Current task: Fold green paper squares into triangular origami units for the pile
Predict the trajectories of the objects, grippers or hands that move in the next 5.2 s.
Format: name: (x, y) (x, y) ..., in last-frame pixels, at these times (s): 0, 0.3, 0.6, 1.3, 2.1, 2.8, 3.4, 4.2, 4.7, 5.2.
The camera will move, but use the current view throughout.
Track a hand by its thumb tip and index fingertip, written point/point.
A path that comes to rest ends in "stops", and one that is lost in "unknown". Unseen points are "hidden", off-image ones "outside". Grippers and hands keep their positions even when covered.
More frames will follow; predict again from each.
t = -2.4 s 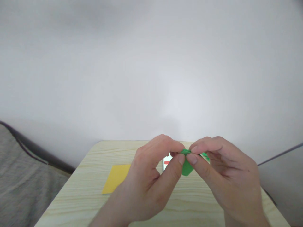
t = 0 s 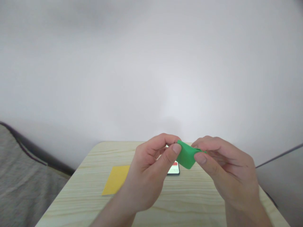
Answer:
folded green origami paper: (187, 154) (187, 155) (186, 153) (186, 151) (185, 150) (184, 153) (183, 155) (176, 147) (188, 148) (189, 198)
left hand: (181, 147)/(187, 150) (179, 148)/(186, 150) (179, 148)/(184, 151) (181, 148)/(183, 150) (179, 147)/(179, 147) (179, 147)/(183, 150) (179, 147)/(179, 150) (173, 138)/(172, 143) (185, 160)/(183, 142) (183, 204)/(188, 202)
right hand: (196, 157)/(195, 154) (196, 158)/(195, 154) (197, 155)/(197, 155) (189, 157)/(189, 166) (185, 154)/(188, 163) (187, 151)/(187, 165) (186, 160)/(187, 171) (180, 153)/(183, 164) (192, 158)/(192, 168) (201, 206)/(200, 185)

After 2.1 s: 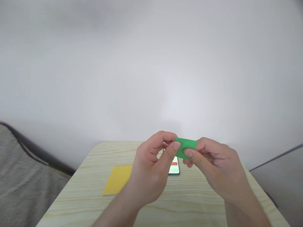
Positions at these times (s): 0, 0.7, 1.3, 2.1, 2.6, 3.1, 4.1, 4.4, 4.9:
folded green origami paper: (186, 148) (185, 150) (183, 152) (177, 145) (188, 146) (189, 195) outside outside (184, 226)
left hand: (179, 144)/(180, 145) (180, 144)/(183, 147) (179, 144)/(179, 148) (174, 137)/(173, 141) (186, 157)/(183, 140) (183, 200)/(188, 199) outside outside outside
right hand: (185, 151)/(188, 160) (188, 148)/(187, 162) (186, 156)/(187, 168) (181, 151)/(183, 162) (192, 155)/(192, 165) (201, 202)/(199, 182) outside outside outside

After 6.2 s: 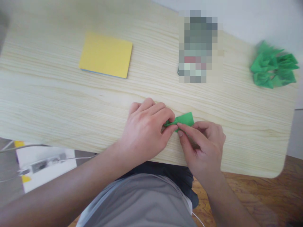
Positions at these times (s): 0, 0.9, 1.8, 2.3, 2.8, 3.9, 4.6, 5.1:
folded green origami paper: (182, 122) (181, 122) (182, 122) (180, 125) (181, 126) (177, 123) (173, 122) (173, 122)
left hand: (175, 125)/(171, 123) (166, 131)/(167, 131) (168, 144)/(178, 133) (166, 134)/(174, 125) (170, 131)/(176, 126) (171, 129)/(174, 128) (168, 130)/(173, 126) (169, 130)/(172, 126)
right hand: (183, 133)/(179, 126) (185, 132)/(180, 126) (180, 133)/(179, 127) (203, 134)/(192, 124) (191, 133)/(183, 128) (186, 131)/(184, 129) (180, 122)/(180, 122) (179, 121)/(180, 122)

